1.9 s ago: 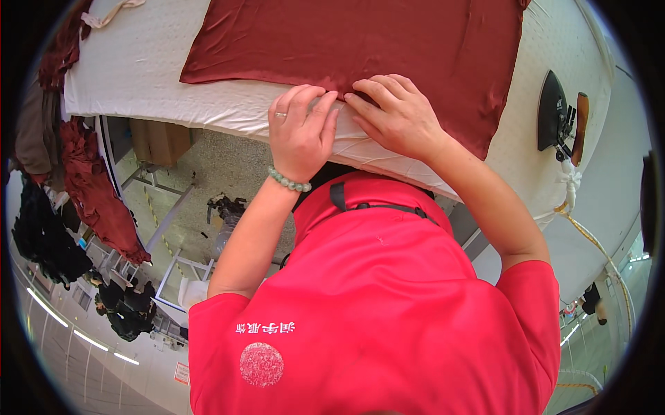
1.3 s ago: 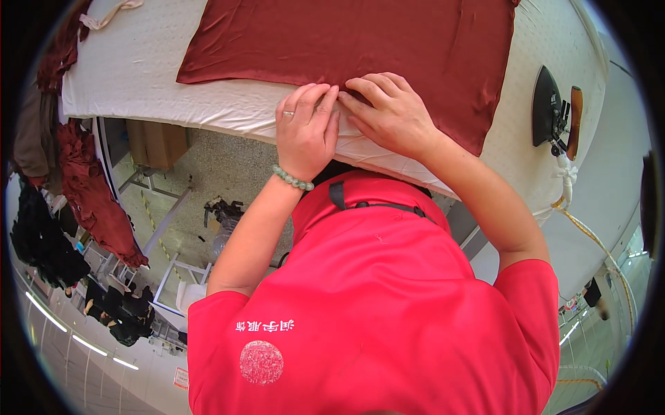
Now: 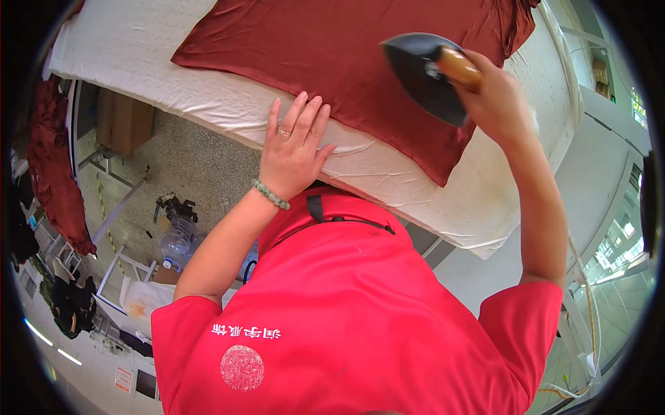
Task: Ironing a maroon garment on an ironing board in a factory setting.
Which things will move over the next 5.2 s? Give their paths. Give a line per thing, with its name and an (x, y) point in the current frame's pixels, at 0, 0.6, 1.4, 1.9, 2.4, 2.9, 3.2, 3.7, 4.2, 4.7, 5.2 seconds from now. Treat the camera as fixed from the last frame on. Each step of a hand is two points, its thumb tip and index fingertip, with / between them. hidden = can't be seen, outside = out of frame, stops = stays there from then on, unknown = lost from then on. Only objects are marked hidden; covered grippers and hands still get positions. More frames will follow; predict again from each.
black steam iron with wooden handle: (436, 75) (384, 118) (439, 5) outside outside outside outside outside outside (444, 10) (363, 26)
maroon short-sleeved blouse: (359, 44) (359, 44) (359, 44) (359, 44) (364, 33) (375, 33) (375, 32) (384, 28) (392, 19) outside (368, 37)
left hand: (330, 144)/(328, 107) (298, 154)/(294, 129) outside outside outside outside outside outside outside outside (206, 54)/(192, 47)
right hand: (459, 78)/(467, 56) (413, 136)/(407, 98) (421, 32)/(453, 31) (431, 11)/(465, 27) (426, 13)/(453, 31) (439, 5)/(456, 23) outside outside outside (438, 27)/(451, 42) (371, 53)/(403, 45)

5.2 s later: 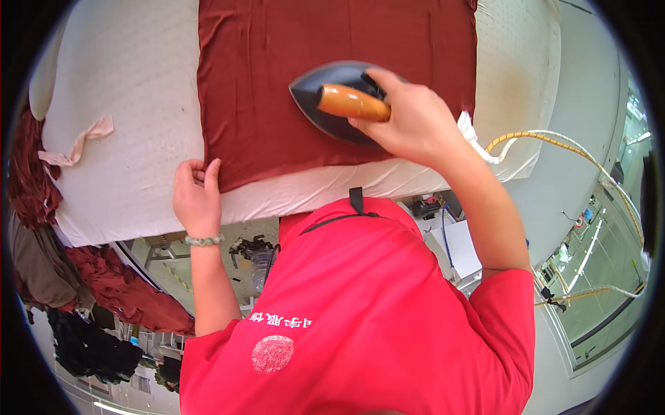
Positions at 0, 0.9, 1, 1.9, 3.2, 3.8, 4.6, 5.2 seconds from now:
black steam iron with wooden handle: (345, 102) (456, 185) (449, 180) (421, 160) (405, 161) (320, 178) (345, 181) (386, 170)
maroon short-sleeved blouse: (338, 57) (372, 84) (379, 84) (364, 92) (347, 88) (341, 83) (334, 95) (344, 104)
left hand: (217, 164)/(200, 165) (358, 162)/(354, 161) (361, 153)/(357, 157) (354, 143)/(354, 150) (206, 183)/(205, 179) (219, 173)/(205, 174) (208, 171)/(201, 173) (268, 177)/(271, 171)
right hand: (361, 105)/(380, 71) (461, 193)/(475, 174) (454, 191)/(470, 169) (432, 163)/(441, 144) (412, 173)/(435, 142) (315, 206)/(345, 162) (333, 204)/(366, 182) (394, 187)/(420, 157)

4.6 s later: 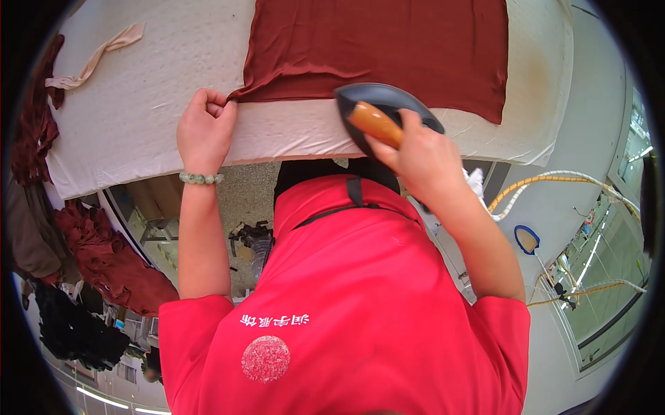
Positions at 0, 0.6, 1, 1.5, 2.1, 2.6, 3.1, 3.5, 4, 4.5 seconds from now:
black steam iron with wooden handle: (382, 120) (426, 121) (390, 120) (388, 119) (412, 135) (403, 116) (435, 128) (447, 125) (418, 124) (500, 109)
maroon short-sleeved blouse: (376, 37) (386, 45) (387, 50) (384, 51) (385, 54) (385, 48) (382, 50) (387, 49) stops
left hand: (231, 104)/(222, 106) (301, 105)/(302, 106) (302, 92)/(302, 102) (301, 93)/(297, 103) (301, 94)/(295, 104) (311, 96)/(301, 105) (311, 98)/(299, 107) (334, 98)/(321, 109) (340, 97)/(327, 116) (386, 100)/(385, 109)
right hand: (369, 142)/(403, 124) (429, 135)/(452, 112) (386, 137)/(403, 107) (386, 138)/(398, 115) (410, 154)/(418, 126) (401, 136)/(416, 104) (440, 141)/(452, 122) (449, 135)/(468, 113) (417, 146)/(424, 117) (505, 108)/(511, 104)

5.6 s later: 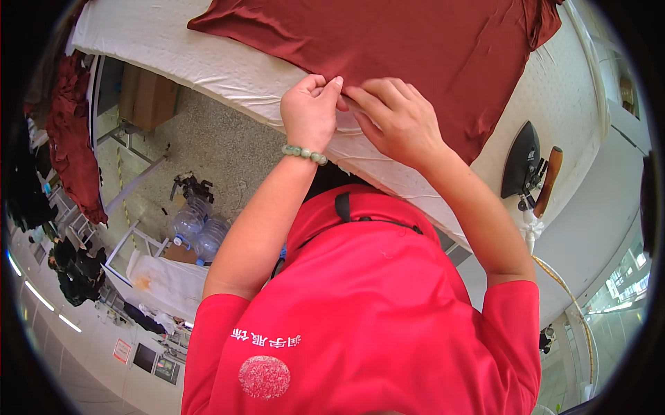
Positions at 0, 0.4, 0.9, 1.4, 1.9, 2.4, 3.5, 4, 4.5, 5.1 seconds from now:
black steam iron with wooden handle: (528, 166) (528, 166) (528, 166) (528, 166) (527, 164) (477, 112) (370, 88) (397, 103) (392, 105) (385, 108)
maroon short-sleeved blouse: (395, 36) (396, 33) (398, 35) (397, 35) (413, 40) (417, 37) (412, 28) (409, 39) stops
left hand: (338, 77)/(339, 88) (330, 78)/(333, 87) (328, 77)/(329, 90) (328, 83)/(320, 85) (328, 82)/(318, 75) (329, 82)/(318, 73) (270, 46)/(265, 54) (334, 391)/(351, 391) (329, 399)/(362, 390) (327, 89)/(350, 68)
right hand: (366, 113)/(354, 93) (359, 101)/(342, 77) (356, 101)/(342, 78) (346, 105)/(337, 79) (537, 163)/(561, 161) (499, 121)/(508, 104) (403, 99)/(397, 68) (412, 110)/(435, 79) unknown

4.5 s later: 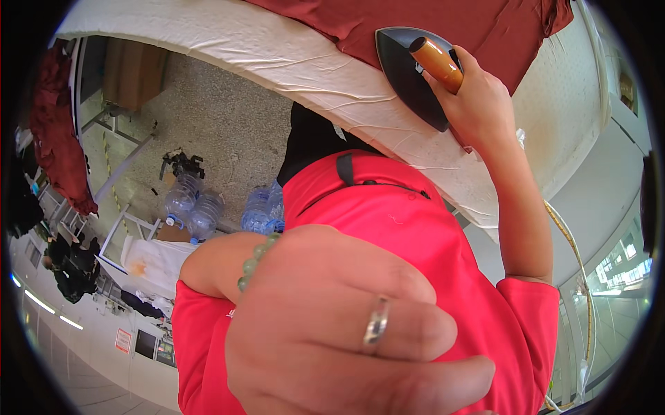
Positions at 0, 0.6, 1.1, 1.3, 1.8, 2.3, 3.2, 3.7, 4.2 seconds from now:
black steam iron with wooden handle: (416, 74) (410, 77) (374, 77) (384, 82) (405, 109) (506, 171) (523, 168) stops
maroon short-sleeved blouse: (447, 17) (447, 17) outside outside outside outside (499, 13) (495, 13) (482, 4)
left hand: (420, 396)/(447, 379) (350, 52)/(377, 33) (312, 49)/(349, 42) (316, 49)/(346, 41) (325, 41)/(347, 39) (392, 4)/(394, 1) (469, 31)/(474, 28) (420, 40)/(454, 40) (395, 36)/(435, 35)

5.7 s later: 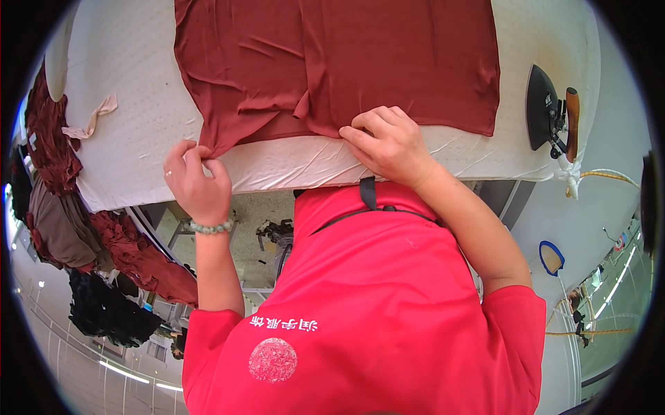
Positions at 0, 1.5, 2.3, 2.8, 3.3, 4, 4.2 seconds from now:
black steam iron with wooden handle: (548, 111) (548, 111) (548, 111) (548, 111) (544, 100) (541, 98) (540, 96)
maroon short-sleeved blouse: (338, 54) (338, 65) (340, 69) (336, 61) (357, 59) (365, 57) (364, 60)
left hand: (210, 155)/(212, 143) (329, 151)/(332, 130) (332, 143)/(335, 134) (335, 160)/(331, 148) (327, 118)/(345, 133) (323, 120)/(330, 129) (325, 121)/(327, 127)
right hand: (355, 140)/(349, 132) (363, 142)/(357, 132) (353, 141)/(351, 134) (517, 113)/(527, 98) (552, 101)/(570, 93) (552, 97)/(564, 88) (551, 97)/(555, 100)

